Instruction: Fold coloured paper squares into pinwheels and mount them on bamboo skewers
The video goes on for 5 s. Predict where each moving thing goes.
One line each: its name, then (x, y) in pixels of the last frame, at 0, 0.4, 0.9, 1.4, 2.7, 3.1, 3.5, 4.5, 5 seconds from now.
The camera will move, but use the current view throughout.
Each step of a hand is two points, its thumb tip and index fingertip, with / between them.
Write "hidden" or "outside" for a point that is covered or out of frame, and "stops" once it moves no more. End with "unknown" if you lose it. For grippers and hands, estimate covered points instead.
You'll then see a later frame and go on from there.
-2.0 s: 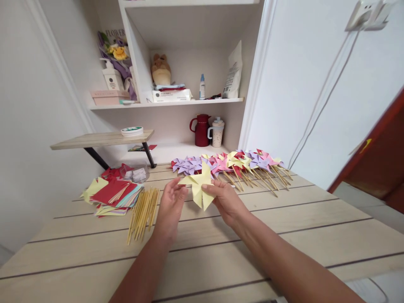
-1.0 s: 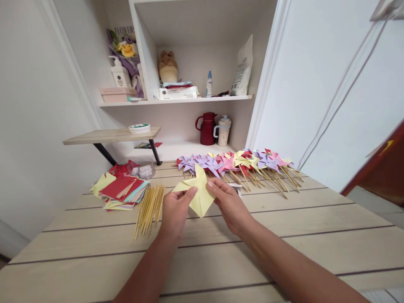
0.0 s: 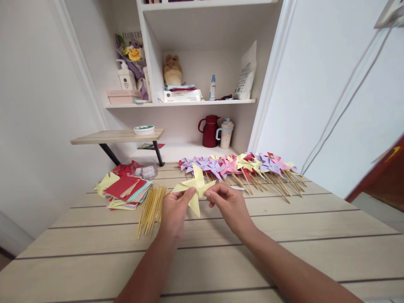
yellow paper pinwheel: (196, 188) (199, 188) (201, 188) (202, 189) (206, 191) stops
left hand: (197, 188)/(196, 186) (200, 189)/(198, 186) (202, 190)/(199, 186) (202, 190)/(200, 186) (204, 194)/(202, 197) (203, 192)/(200, 191) (203, 192)/(200, 191) (206, 193)/(202, 193) (205, 192)/(203, 194)
right hand: (205, 192)/(208, 199) (205, 191)/(209, 200) (206, 192)/(210, 199) (207, 193)/(210, 201) (207, 193)/(216, 204) (207, 191)/(217, 202) (206, 194)/(218, 193) (204, 195)/(209, 190) (204, 196)/(208, 187)

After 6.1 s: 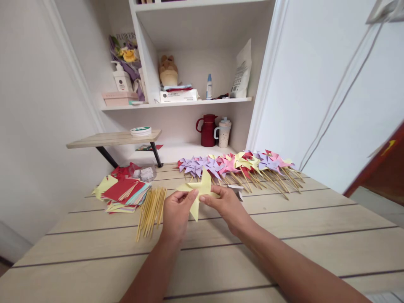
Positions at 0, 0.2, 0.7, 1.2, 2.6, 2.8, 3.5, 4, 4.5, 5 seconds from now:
yellow paper pinwheel: (199, 191) (199, 192) (204, 192) (201, 193) (188, 191) (186, 190) (182, 183) (192, 186) stops
left hand: (199, 190)/(197, 193) (200, 191)/(198, 194) (199, 197)/(188, 178) (202, 201)/(198, 185) (189, 193)/(186, 191) (188, 193)/(185, 191) (181, 187)/(179, 186) (189, 191)/(188, 190) (191, 192)/(191, 193) (191, 192)/(191, 193)
right hand: (199, 198)/(197, 194) (200, 196)/(197, 193) (207, 194)/(204, 195) (208, 196)/(214, 206) (211, 186)/(209, 179) (211, 187)/(208, 182) (238, 166)/(235, 165) (233, 186)/(235, 190) (232, 193)/(228, 193) (233, 192)/(230, 193)

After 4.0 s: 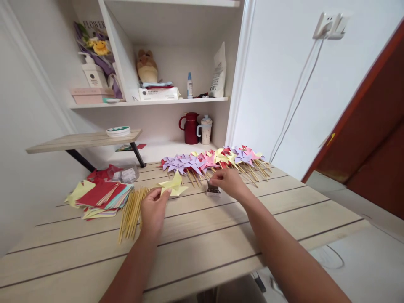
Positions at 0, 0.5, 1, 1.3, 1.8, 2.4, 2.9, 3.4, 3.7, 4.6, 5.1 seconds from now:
yellow paper pinwheel: (174, 185) (176, 187) (175, 187) (175, 187) (174, 187) (174, 188) (171, 187) (180, 190) (184, 192) (186, 190) (186, 189)
left hand: (171, 190)/(170, 189) (172, 191)/(173, 191) (172, 191)/(173, 192) (172, 190)/(172, 191) (172, 191)/(172, 194) (172, 191)/(171, 194) (171, 190)/(171, 189) (180, 194)/(180, 191) (184, 196)/(184, 193) stops
right hand: (212, 181)/(214, 185) (212, 187)/(208, 188) (212, 186)/(210, 188) (214, 178)/(215, 182) (191, 219)/(190, 222) (190, 218)/(188, 222) (190, 198)/(191, 202) (185, 194)/(184, 188) (187, 193)/(185, 194) stops

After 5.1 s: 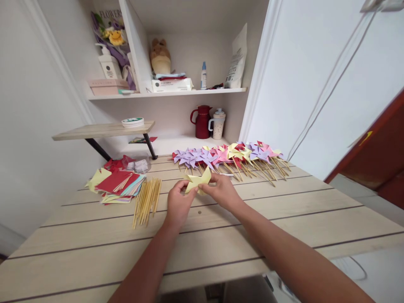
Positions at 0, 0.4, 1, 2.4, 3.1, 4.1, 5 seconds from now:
yellow paper pinwheel: (199, 181) (199, 181) (198, 181) (179, 179) (177, 178) (178, 178) (181, 179)
left hand: (198, 188)/(196, 184) (196, 187)/(194, 186) (195, 187)/(194, 186) (180, 181)/(178, 182) (178, 180)/(176, 179) (179, 180)/(177, 179) (183, 181)/(180, 182)
right hand: (201, 186)/(200, 185) (202, 186)/(200, 186) (200, 186)/(199, 187) (202, 211)/(199, 215) (202, 202)/(198, 206) (205, 209)/(204, 212) (210, 215)/(207, 214)

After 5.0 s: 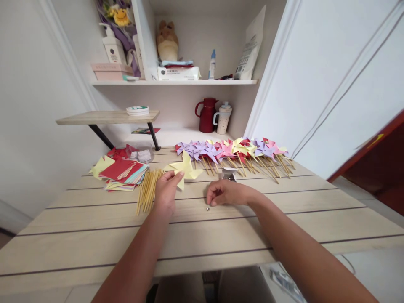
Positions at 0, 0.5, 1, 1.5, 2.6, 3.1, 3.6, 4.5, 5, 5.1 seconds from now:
yellow paper pinwheel: (185, 170) (185, 170) (186, 170) (185, 170) (198, 171) stops
left hand: (186, 172)/(183, 173) (186, 172)/(183, 173) (186, 172)/(183, 173) (187, 172)/(183, 174) (193, 177)/(191, 179) (192, 175)/(191, 178) (195, 176)/(194, 179) stops
right hand: (212, 206)/(209, 206) (210, 211)/(208, 208) (209, 214)/(206, 210) (207, 213)/(206, 211) (205, 175)/(206, 176) (201, 177)/(202, 178) stops

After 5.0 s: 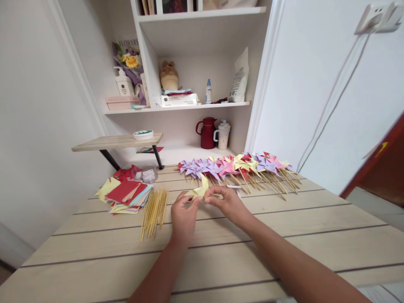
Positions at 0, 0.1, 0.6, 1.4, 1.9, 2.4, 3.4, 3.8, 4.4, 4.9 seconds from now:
yellow paper pinwheel: (200, 190) (200, 190) (199, 191) (204, 191) (203, 192) (198, 195) (184, 190) (174, 188) (179, 189) (188, 192)
left hand: (199, 197)/(200, 199) (199, 197)/(200, 199) (198, 196)/(198, 197) (197, 196)/(197, 198) (199, 196)/(199, 197) (197, 198)/(195, 200) (183, 194)/(181, 197) (174, 192)/(173, 196) (179, 192)/(177, 197) (187, 195)/(185, 197)
right hand: (205, 199)/(207, 201) (205, 199)/(207, 201) (204, 196)/(207, 198) (203, 197)/(201, 195) (201, 197)/(205, 198) (199, 199)/(202, 192) (196, 221)/(193, 225) (203, 200)/(198, 196) (203, 218)/(202, 220) (205, 216)/(203, 219)

